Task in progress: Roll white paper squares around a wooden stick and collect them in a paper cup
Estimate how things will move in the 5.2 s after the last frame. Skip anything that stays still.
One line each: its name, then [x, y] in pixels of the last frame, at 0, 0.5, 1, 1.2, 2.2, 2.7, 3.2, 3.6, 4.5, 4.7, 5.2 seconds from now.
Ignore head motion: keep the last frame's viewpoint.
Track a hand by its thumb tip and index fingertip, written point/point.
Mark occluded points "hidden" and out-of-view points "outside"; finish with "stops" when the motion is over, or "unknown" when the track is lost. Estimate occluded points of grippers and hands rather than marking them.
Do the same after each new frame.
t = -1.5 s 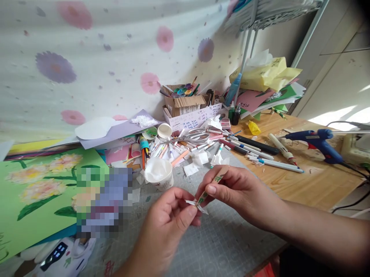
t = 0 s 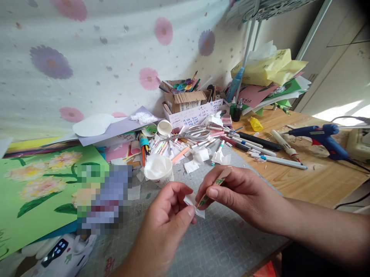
wooden stick with green print: [213, 188] [212, 189] [213, 189] [214, 191] [222, 186] [224, 191] [225, 194] [227, 195] [225, 198] stops
white paper square: [195, 206] [195, 209] [195, 208] [195, 210] [199, 207] [195, 218] [194, 220] [195, 220] [196, 212] stops
left hand: [193, 204]/[193, 195] [192, 207]/[193, 201] [193, 204]/[193, 198] [195, 206]/[193, 197] [195, 203]/[196, 200] [197, 205]/[197, 210] [197, 206]/[197, 213] [198, 205]/[196, 210] [195, 201]/[193, 206] stops
right hand: [208, 192]/[208, 201] [207, 190]/[206, 198] [207, 192]/[203, 200] [206, 196]/[202, 203] [215, 187]/[211, 194] [215, 199]/[212, 202] [216, 205]/[213, 207] [218, 208]/[214, 211] [214, 207]/[210, 214] [213, 209]/[211, 215] [216, 213]/[213, 220]

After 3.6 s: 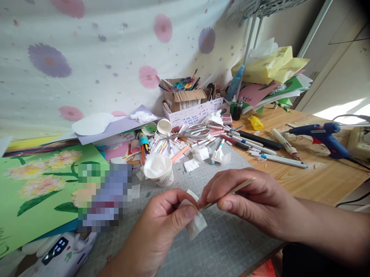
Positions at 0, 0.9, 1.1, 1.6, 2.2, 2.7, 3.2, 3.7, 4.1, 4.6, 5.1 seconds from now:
wooden stick with green print: [227, 194] [224, 196] [224, 197] [224, 199] [220, 190] [213, 188] [223, 172] [217, 191] [220, 184] stops
white paper square: [194, 219] [194, 211] [195, 211] [194, 213] [194, 203] [192, 199] [195, 198] [200, 211] [196, 206] stops
left hand: [197, 204]/[195, 208] [194, 200]/[193, 205] [193, 201]/[193, 205] [193, 199]/[193, 204] [198, 213]/[194, 217] [188, 202]/[192, 208] [186, 196]/[183, 210] [199, 204]/[195, 202] [198, 203]/[188, 208] [199, 205]/[189, 208] [195, 202]/[192, 207]
right hand: [217, 207]/[214, 210] [213, 206]/[209, 213] [213, 208]/[210, 214] [215, 212]/[212, 219] [210, 196]/[207, 203] [204, 195]/[202, 202] [218, 172]/[217, 178] [211, 194]/[210, 203] [216, 187]/[213, 193] [215, 187]/[211, 195] [213, 189]/[209, 196]

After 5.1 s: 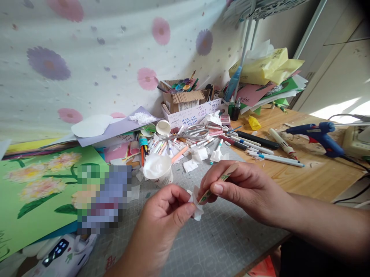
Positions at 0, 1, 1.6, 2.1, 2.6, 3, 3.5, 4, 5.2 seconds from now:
wooden stick with green print: [217, 185] [223, 163] [165, 141] [178, 134] [194, 146] [206, 188] [210, 181] [209, 184] [210, 187]
white paper square: [195, 205] [193, 198] [193, 200] [193, 199] [190, 197] [188, 204] [192, 202] [190, 201] [190, 200]
thin white paper square: hidden [201, 180] [158, 162] hidden hidden hidden hidden hidden hidden
left hand: [194, 201]/[190, 207] [191, 199]/[191, 209] [189, 206]/[187, 214] [191, 203]/[190, 212] [187, 199]/[187, 209] [185, 196]/[190, 208] [191, 197]/[191, 210] [194, 199]/[194, 206] [192, 201]/[190, 209]
right hand: [211, 188]/[207, 195] [215, 164]/[213, 170] [158, 145]/[159, 149] [169, 137]/[172, 142] [183, 150]/[187, 155] [198, 191]/[201, 198] [206, 178]/[207, 186] [205, 184]/[204, 195] [204, 187]/[201, 196]

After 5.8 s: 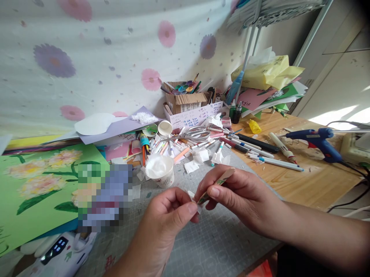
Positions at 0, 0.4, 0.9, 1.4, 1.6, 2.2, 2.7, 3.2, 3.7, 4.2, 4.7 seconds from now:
wooden stick with green print: [214, 188] [214, 185] [216, 162] [171, 141] [160, 146] [211, 189] [216, 186] [227, 183] [223, 186] stops
white paper square: [195, 202] [192, 202] [190, 199] [192, 199] [192, 198] [196, 203] [198, 203] [196, 211] [196, 213] [197, 213] [196, 210]
thin white paper square: hidden hidden [199, 185] [158, 163] [155, 169] hidden hidden hidden hidden hidden hidden
left hand: [196, 202]/[192, 210] [195, 206]/[194, 209] [191, 209]/[197, 206] [189, 214]/[196, 209] [190, 212]/[195, 207] [192, 209]/[195, 207] [201, 202]/[197, 201] [199, 206]/[197, 209] [202, 207]/[198, 210] [202, 208]/[199, 209] [199, 203]/[198, 206]
right hand: [207, 190]/[205, 202] [206, 186]/[206, 198] [208, 155]/[212, 165] [163, 145]/[168, 147] [151, 151]/[154, 154] [208, 189]/[208, 199] [212, 186]/[208, 193] [223, 193]/[218, 196] [222, 194]/[215, 198] [222, 193]/[218, 200] [217, 197]/[216, 202]

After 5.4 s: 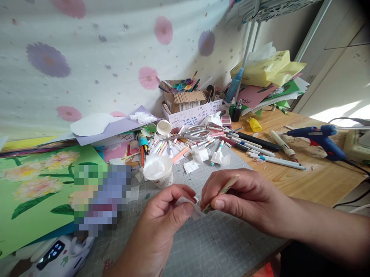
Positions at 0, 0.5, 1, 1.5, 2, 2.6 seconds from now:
wooden stick with green print: [220, 195] [216, 193] [214, 172] [214, 157] [213, 143] [160, 148]
thin white paper square: hidden hidden hidden [182, 182] [153, 166] [150, 167]
left hand: [191, 202]/[192, 206] [206, 222]/[194, 217] [183, 198]/[183, 209] [172, 188]/[170, 203] [146, 175]/[148, 185] [144, 174]/[149, 168]
right hand: [212, 204]/[210, 213] [206, 202]/[213, 213] [207, 170]/[209, 179] [210, 153]/[212, 162] [206, 137]/[207, 147] [155, 155]/[156, 159]

